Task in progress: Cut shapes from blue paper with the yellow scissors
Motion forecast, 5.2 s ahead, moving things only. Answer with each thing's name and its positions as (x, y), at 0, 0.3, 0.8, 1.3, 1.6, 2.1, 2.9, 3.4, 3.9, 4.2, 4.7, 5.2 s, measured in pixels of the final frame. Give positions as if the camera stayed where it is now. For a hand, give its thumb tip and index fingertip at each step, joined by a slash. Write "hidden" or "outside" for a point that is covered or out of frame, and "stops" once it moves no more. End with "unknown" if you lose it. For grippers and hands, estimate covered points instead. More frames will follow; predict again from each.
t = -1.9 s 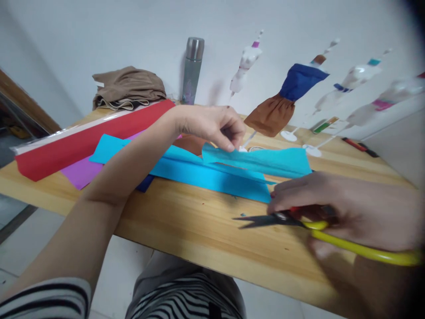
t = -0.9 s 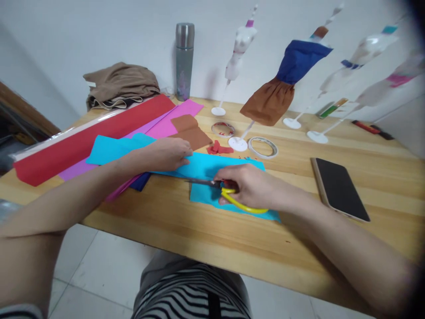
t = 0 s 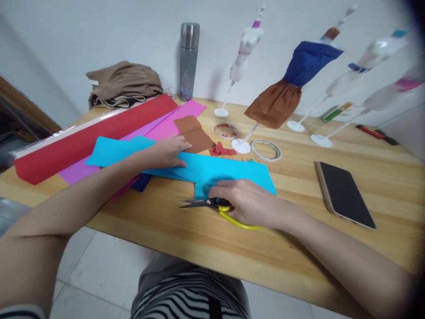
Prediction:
yellow and red handled scissors: (222, 208) (222, 208) (223, 206) (222, 208) (227, 186) (224, 179) (236, 163) (233, 121) (204, 143) (194, 151) (180, 152) (180, 151)
long blue paper sheet: (178, 167) (177, 168) (159, 151) (153, 147) (150, 145) (134, 163) (138, 168) (137, 161) stops
small blue paper piece: (216, 189) (217, 186) (198, 181) (202, 167) (203, 159) (196, 158) (203, 148) (207, 132) (180, 93) (179, 90) (178, 89) (176, 87)
left hand: (183, 161)/(189, 152) (180, 163)/(181, 163) (147, 144)/(140, 144) unknown
right hand: (222, 205)/(213, 207) (222, 207)/(212, 209) (214, 204)/(207, 206) (199, 223)/(208, 212) (205, 196)/(204, 190) (216, 178)/(210, 170) (226, 160)/(220, 151) (214, 124)/(214, 111) unknown

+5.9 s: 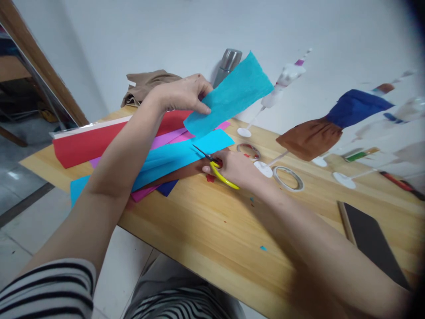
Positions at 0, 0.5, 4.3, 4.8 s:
yellow and red handled scissors: (214, 165) (260, 203) (291, 223) (291, 223)
small blue paper piece: (230, 96) (226, 123) (294, 165) (296, 164)
left hand: (208, 113)/(203, 115) (219, 130)/(215, 133) unknown
right hand: (202, 167)/(210, 166) (249, 206)/(249, 202) (324, 156)/(310, 146) (322, 143)/(316, 164)

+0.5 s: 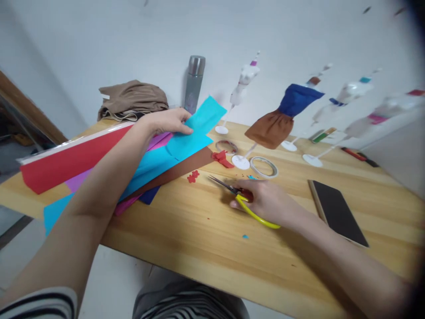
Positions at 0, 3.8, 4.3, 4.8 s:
yellow and red handled scissors: (240, 196) (261, 210) stops
small blue paper piece: (197, 127) (257, 157) stops
right hand: (231, 201)/(231, 197) (278, 146)/(266, 139) (271, 135)/(273, 153) (277, 132)/(277, 151)

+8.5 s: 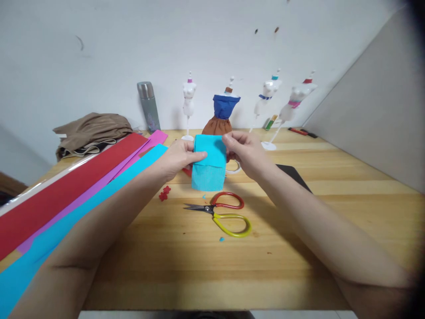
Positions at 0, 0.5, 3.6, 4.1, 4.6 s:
small blue paper piece: (209, 162) (210, 153) (208, 168) (207, 159) (210, 155)
right hand: (213, 139)/(224, 150) (207, 148)/(215, 151) (206, 145)/(220, 151) (204, 155)/(214, 155) (212, 152)/(217, 147)

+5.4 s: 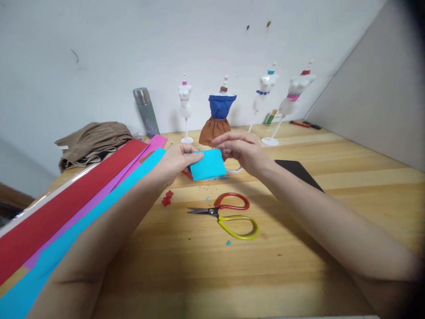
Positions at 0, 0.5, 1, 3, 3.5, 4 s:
small blue paper piece: (209, 165) (209, 162) (208, 165) (213, 157) (209, 150) (207, 147)
left hand: (207, 155)/(199, 161) (213, 166)/(207, 163) (207, 153)/(201, 159) (206, 140)/(200, 147) (215, 161)/(209, 166) (211, 157)/(207, 164)
right hand: (214, 147)/(214, 146) (204, 152)/(216, 153) (201, 161)/(212, 160) (210, 150)/(218, 152) (206, 147)/(213, 151) (199, 163)/(215, 165)

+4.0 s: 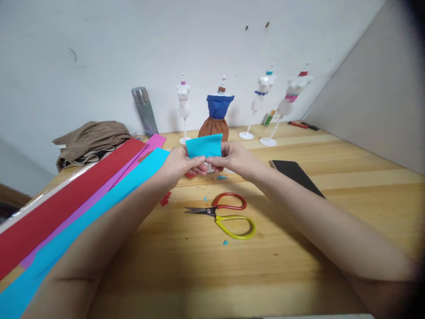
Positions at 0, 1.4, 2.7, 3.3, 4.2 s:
small blue paper piece: (205, 147) (208, 153) (203, 156) (202, 160) (195, 150)
left hand: (209, 157)/(205, 163) (212, 164)/(204, 169) (204, 149)/(201, 160) (205, 162)/(198, 163) (204, 154)/(195, 159)
right hand: (196, 163)/(213, 165) (207, 143)/(217, 149) (208, 149)/(205, 142) (202, 153)/(214, 157) (229, 218)/(207, 206)

